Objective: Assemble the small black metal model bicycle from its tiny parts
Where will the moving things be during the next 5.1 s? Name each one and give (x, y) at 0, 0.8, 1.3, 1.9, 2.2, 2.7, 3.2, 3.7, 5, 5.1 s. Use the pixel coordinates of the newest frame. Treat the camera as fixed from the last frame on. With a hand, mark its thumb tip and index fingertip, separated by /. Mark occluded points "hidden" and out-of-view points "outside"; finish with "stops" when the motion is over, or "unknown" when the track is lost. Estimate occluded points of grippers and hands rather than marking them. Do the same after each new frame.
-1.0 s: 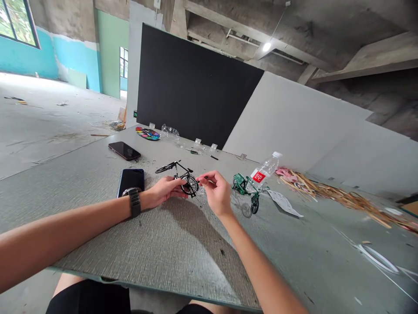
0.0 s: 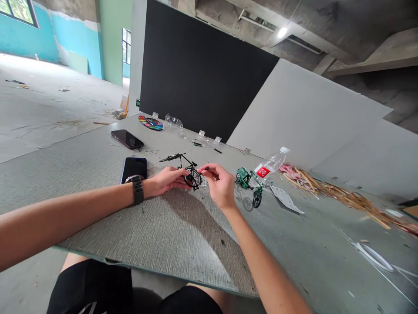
black model bicycle: (185, 169) (190, 167) (201, 162) (197, 169) (184, 170) (174, 160) (171, 160) (174, 158) stops
small black screwdriver: (208, 173) (225, 173) (220, 174) (213, 176) (213, 179) (212, 184) (220, 179) (217, 176) (212, 183) (213, 184)
small silver metal bicycle part: hidden hidden hidden hidden hidden hidden (207, 176) (200, 173) (187, 156) (186, 157)
left hand: (191, 173)/(192, 178) (193, 176)/(193, 177) (194, 173)/(194, 165) (185, 159)/(184, 158) (180, 155)/(180, 157) (171, 147)/(170, 151) (164, 153)/(161, 148) (171, 152)/(172, 149) (186, 158)/(186, 156) (185, 159)/(185, 157)
right hand: (203, 169)/(201, 170) (219, 165)/(215, 167) (212, 168)/(210, 170) (205, 172)/(203, 178) (204, 174)/(201, 174) (204, 188)/(203, 183) (213, 177)/(209, 178) (208, 171)/(203, 171) (209, 184)/(203, 182) (209, 185)/(204, 182)

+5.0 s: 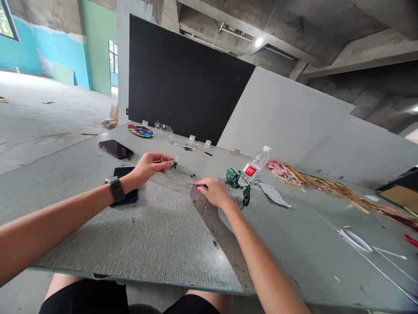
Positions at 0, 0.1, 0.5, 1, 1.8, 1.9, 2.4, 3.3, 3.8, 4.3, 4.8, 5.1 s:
small black screwdriver: (202, 186) (204, 186) (206, 183) (206, 181) (200, 184) (200, 184) (203, 182) (208, 179) (197, 183) stops
small silver metal bicycle part: (176, 161) (175, 163) (178, 171) (176, 179) (177, 183) (178, 184) (174, 188) (171, 189) (178, 186) stops
left hand: (174, 163)/(175, 161) (174, 164)/(174, 163) (175, 169)/(179, 168) (177, 173)/(180, 174) (180, 178)/(181, 180) (180, 178)/(181, 181) (180, 182)/(178, 181) (179, 178)/(178, 180) (180, 188)/(184, 181) (179, 186)/(185, 182) (179, 185)/(185, 181) (181, 181)/(184, 178)
right hand: (200, 187)/(194, 185) (200, 187)/(195, 186) (201, 184)/(198, 183) (203, 181)/(199, 180) (195, 186)/(195, 187) (195, 186)/(195, 187) (198, 180)/(196, 182) (200, 175)/(199, 178) (187, 181)/(187, 184) (187, 181)/(188, 184) (183, 183)/(185, 183) (183, 183)/(185, 183)

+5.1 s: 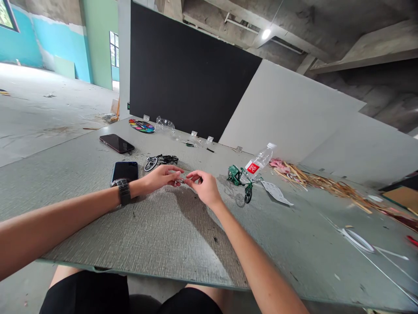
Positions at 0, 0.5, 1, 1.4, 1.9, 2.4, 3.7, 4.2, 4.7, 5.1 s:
small black screwdriver: (197, 181) (197, 181) (195, 180) (198, 180) (194, 183) (192, 183) (217, 178) (219, 180) (215, 185) (217, 185)
left hand: (182, 176)/(186, 173) (181, 177)/(185, 172) (180, 181)/(186, 173) (181, 174)/(183, 175) (181, 176)/(183, 178) (182, 176)/(184, 177) (181, 175)/(176, 174) stops
right hand: (184, 179)/(187, 179) (185, 179)/(185, 182) (185, 180)/(186, 181) (188, 176)/(187, 175) (185, 181)/(180, 181) (185, 181)/(181, 182) (215, 169)/(213, 175) (216, 180)/(212, 183) (211, 186)/(207, 187) (212, 186)/(206, 187)

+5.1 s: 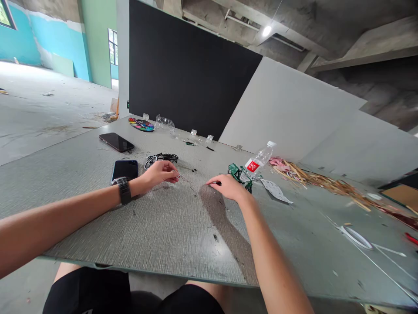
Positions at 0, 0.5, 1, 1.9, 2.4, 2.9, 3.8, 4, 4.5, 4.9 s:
small black screwdriver: (217, 183) (219, 185) (218, 184) (214, 182) (214, 181) (213, 181) (192, 182) stops
right hand: (212, 184)/(206, 185) (214, 186)/(207, 186) (214, 185)/(207, 185) (212, 181)/(205, 182) (211, 181)/(204, 181) (210, 180)/(203, 180) (189, 178)/(180, 173) stops

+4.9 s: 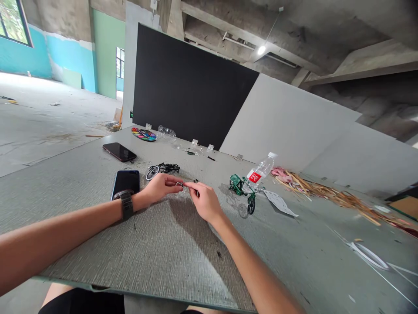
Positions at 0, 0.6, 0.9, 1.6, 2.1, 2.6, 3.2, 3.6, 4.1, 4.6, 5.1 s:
right hand: (192, 188)/(183, 184) (193, 188)/(184, 182) (193, 189)/(184, 183) (192, 188)/(185, 185) (192, 188)/(184, 185) (193, 188)/(185, 184) (192, 188)/(187, 186) (192, 187)/(189, 191) (193, 186)/(192, 193) (192, 187)/(190, 193) (193, 187)/(188, 187)

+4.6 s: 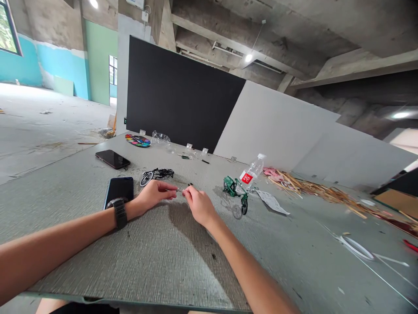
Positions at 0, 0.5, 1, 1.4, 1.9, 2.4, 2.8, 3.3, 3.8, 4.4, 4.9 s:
small silver metal bicycle part: (178, 190) (177, 187) (177, 182) (176, 181) (178, 181) (177, 184) (177, 186) (176, 184) (177, 189) (176, 189) (177, 186)
left hand: (177, 194)/(178, 189) (177, 189)/(178, 186) (176, 189)/(175, 183) (177, 189)/(175, 184) (175, 187)/(176, 182) (175, 189)/(175, 185) (176, 192)/(177, 188) (175, 187)/(175, 180) (176, 193)/(174, 189) stops
right hand: (185, 191)/(184, 197) (187, 190)/(182, 191) (187, 188)/(183, 187) (187, 187)/(184, 190) (188, 188)/(184, 188) (187, 189)/(184, 192) (185, 187)/(184, 198) (186, 192)/(182, 192) (183, 192)/(181, 196) (182, 195)/(180, 194) (186, 193)/(184, 193)

